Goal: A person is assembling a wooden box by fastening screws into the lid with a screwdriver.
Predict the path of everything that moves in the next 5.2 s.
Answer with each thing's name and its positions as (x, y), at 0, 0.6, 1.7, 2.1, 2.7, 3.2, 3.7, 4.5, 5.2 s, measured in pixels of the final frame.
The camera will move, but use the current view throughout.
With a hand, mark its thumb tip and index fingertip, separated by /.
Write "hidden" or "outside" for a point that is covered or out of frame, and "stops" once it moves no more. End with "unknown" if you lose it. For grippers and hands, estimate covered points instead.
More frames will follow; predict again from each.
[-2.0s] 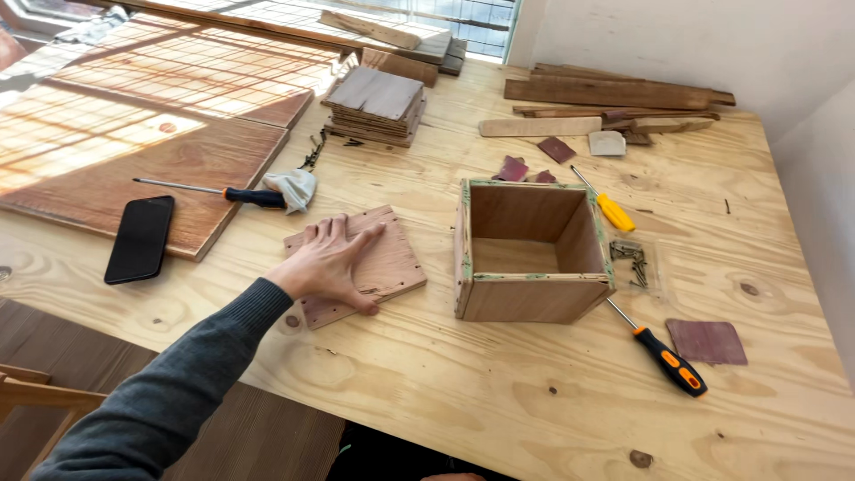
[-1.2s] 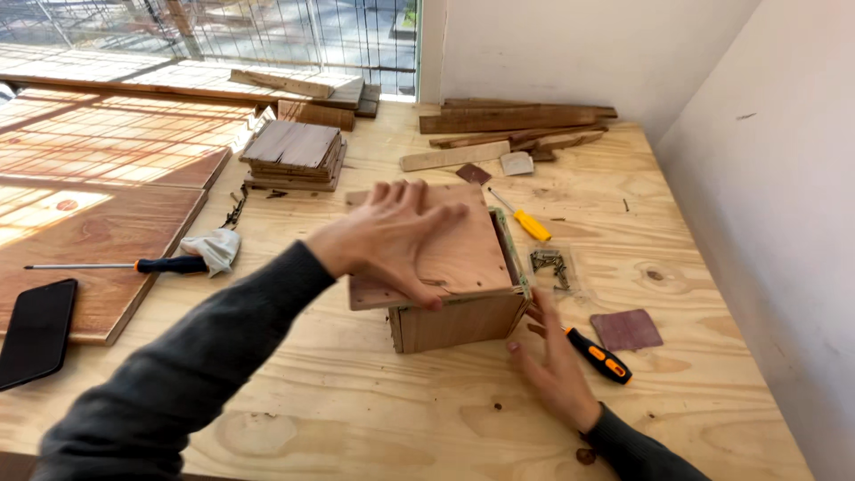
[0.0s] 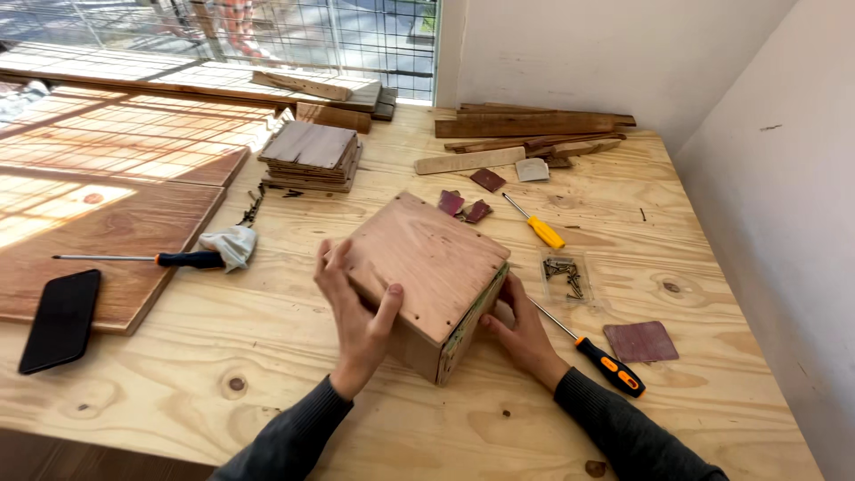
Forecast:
square plywood lid: (425, 265) (447, 245) (447, 240) (452, 232) (452, 234) (451, 231) (447, 231) (454, 240) (453, 239)
wooden box: (430, 326) (452, 321) (441, 338) (445, 328) (440, 330) (435, 327) (434, 327) (442, 331) (449, 332)
small metal screw: hidden hidden hidden hidden hidden (510, 249) (491, 266) (496, 280) (499, 278)
left hand: (400, 286)/(349, 242) (410, 262)/(400, 212) (426, 294)/(410, 233) (425, 294)/(410, 231) (436, 308)/(407, 230) (438, 305)/(408, 228) (434, 300)/(406, 228) (438, 299)/(415, 264) (433, 293)/(413, 262)
right hand: (476, 314)/(502, 260) (474, 310)/(530, 250) (568, 245)/(567, 242) (561, 271)/(557, 266) (564, 285)/(562, 281) (520, 242)/(513, 240) (491, 269)/(487, 263) (497, 283)/(493, 281) (500, 278)/(499, 278)

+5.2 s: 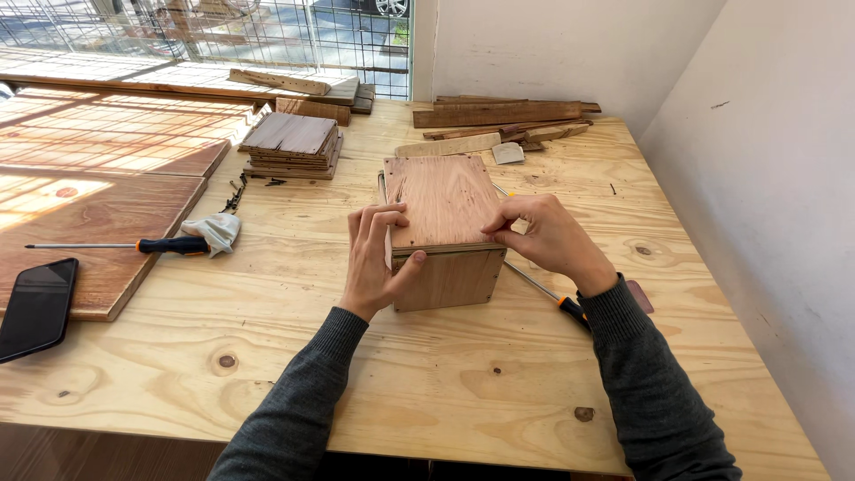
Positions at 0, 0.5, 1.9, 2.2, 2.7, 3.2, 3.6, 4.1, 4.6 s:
black and orange screwdriver: (572, 310) (572, 310) (572, 310) (572, 310) (572, 310) (582, 314) (734, 167) (604, 113) (589, 104)
left hand: (426, 254)/(406, 227) (424, 253)/(402, 226) (434, 258)/(403, 223) (435, 258)/(404, 224) (435, 257)/(403, 225) (438, 260)/(404, 225) (436, 255)/(402, 221) (436, 264)/(402, 229) (441, 268)/(405, 231)
right hand: (489, 238)/(488, 237) (488, 243)/(484, 243) (486, 233)/(483, 233) (485, 238)/(484, 238) (484, 239)/(492, 238) (580, 329)/(587, 304) (708, 156)/(756, 114) (607, 82)/(649, 37) (599, 77)/(643, 25)

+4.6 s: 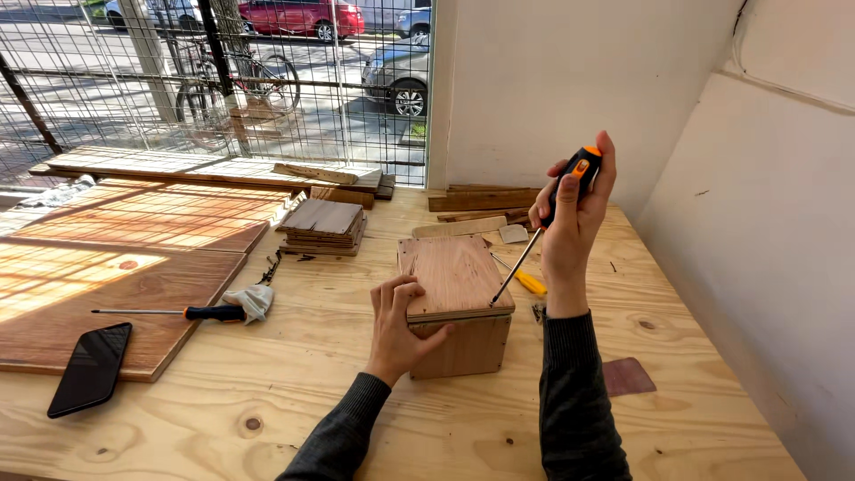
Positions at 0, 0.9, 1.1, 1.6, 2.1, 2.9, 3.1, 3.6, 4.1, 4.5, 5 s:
black and orange screwdriver: (565, 194) (560, 198) (558, 196) (547, 199) (547, 199) (518, 201) (524, 202) (527, 203) (523, 204) (522, 204) (516, 200)
left hand: (455, 330)/(422, 296) (454, 329)/(423, 296) (455, 330)/(423, 297) (452, 327)/(425, 297) (452, 327)/(425, 296) (451, 328)/(424, 297) (451, 328)/(424, 297) (451, 328)/(425, 297) (454, 332)/(423, 299) (455, 332)/(425, 298) (416, 297)/(417, 275)
right hand: (576, 174)/(607, 137) (575, 178)/(608, 141) (574, 177)/(607, 141) (562, 180)/(587, 138) (567, 184)/(584, 134) (519, 194)/(546, 148) (525, 194)/(549, 148) (553, 186)/(543, 147) (538, 185)/(527, 165) (534, 185)/(525, 174) (537, 183)/(510, 171)

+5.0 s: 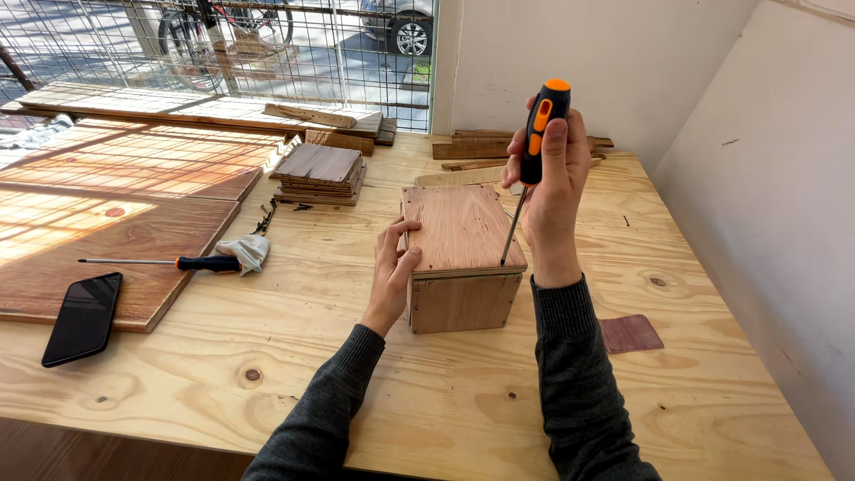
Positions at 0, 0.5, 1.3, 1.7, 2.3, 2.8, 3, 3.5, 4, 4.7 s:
square plywood lid: (461, 228) (461, 229) (462, 229) (461, 230) (460, 229) (460, 224) (461, 223) (460, 222) (445, 221) (448, 220)
wooden box: (462, 290) (463, 290) (463, 289) (463, 290) (461, 290) (461, 286) (460, 284) (459, 284) (437, 281) (451, 273)
black and orange screwdriver: (541, 139) (543, 136) (542, 137) (546, 142) (534, 142) (597, 138) (560, 267) (562, 323) stops
left hand: (419, 250)/(420, 227) (422, 255)/(420, 230) (424, 255)/(420, 230) (416, 246)/(418, 229) (418, 247)/(419, 230) (432, 263)/(419, 227) (426, 257)/(417, 219) (436, 258)/(413, 216) (392, 232)/(390, 210) (434, 257)/(409, 218)
right hand: (563, 120)/(531, 107) (567, 123)/(531, 105) (569, 126)/(515, 119) (582, 130)/(516, 127) (558, 132)/(512, 136) (583, 143)/(593, 143) (547, 276)/(555, 267) (535, 238)/(534, 222) (475, 290)/(490, 252) (480, 264)/(509, 218)

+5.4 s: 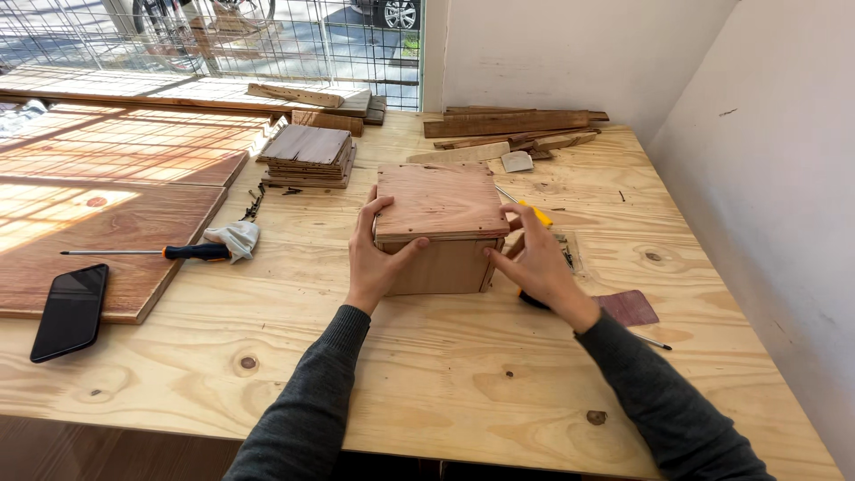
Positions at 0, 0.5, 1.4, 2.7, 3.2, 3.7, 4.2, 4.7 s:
square plywood lid: (441, 199) (440, 200) (488, 209) (476, 209) (469, 205) (454, 204) stops
wooden box: (438, 257) (442, 256) (489, 262) (483, 264) (469, 261) (449, 259) stops
black and orange screwdriver: (545, 303) (525, 271) (525, 108) (559, 106) (551, 312) (550, 300) stops
small metal screw: hidden hidden (465, 236) hidden hidden (391, 212) stops
left hand: (429, 242)/(392, 198) (431, 235)/(403, 207) (479, 267)/(468, 230) (487, 271)/(463, 234) (431, 259)/(421, 222) (416, 234)/(396, 206) (410, 230)/(392, 204) (446, 245)/(442, 214)
right hand: (485, 252)/(504, 211) (526, 273)/(506, 253) (538, 90)/(559, 39) (577, 110)/(557, 80) (545, 320)/(536, 302) (503, 275)/(509, 255) (501, 260)/(515, 214) (562, 243)/(557, 238)

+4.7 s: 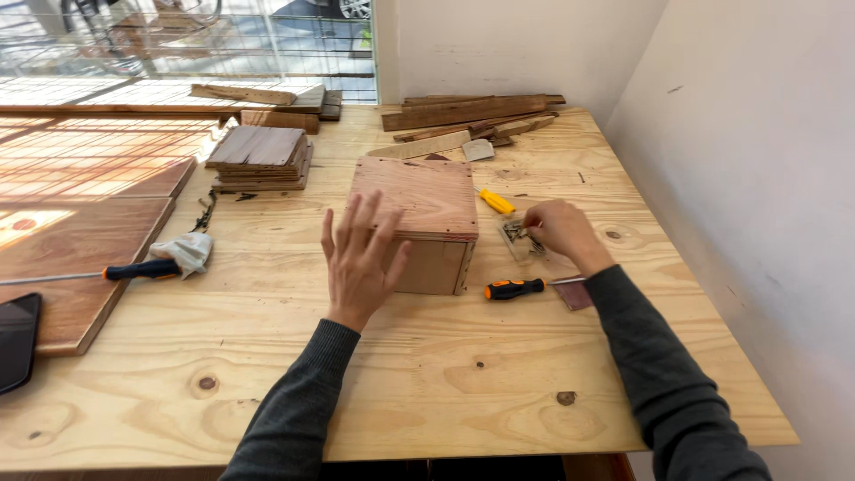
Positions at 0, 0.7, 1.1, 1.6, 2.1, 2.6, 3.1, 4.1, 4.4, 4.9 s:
black and orange screwdriver: (518, 287) (518, 287) (518, 287) (518, 287) (518, 287) (514, 284) (632, 81) (556, 86) (538, 84) (555, 86)
small metal screw: hidden hidden (461, 202) (475, 215) (473, 217) (472, 222) stops
left hand: (409, 240)/(402, 209) (423, 248)/(413, 216) (426, 248)/(416, 215) (425, 247)/(415, 215) (424, 247)/(415, 214) (422, 251)/(413, 219) (480, 245)/(470, 218) (482, 247)/(478, 222) stops
right hand: (528, 228)/(523, 224) (524, 221)/(523, 214) (464, 203)/(461, 190) (478, 217)/(478, 206) (483, 220)/(477, 215) (509, 300)/(495, 274) (646, 68)/(683, 22) (577, 71)/(588, 25) (561, 63)/(554, 20) (544, 80)/(592, 53)

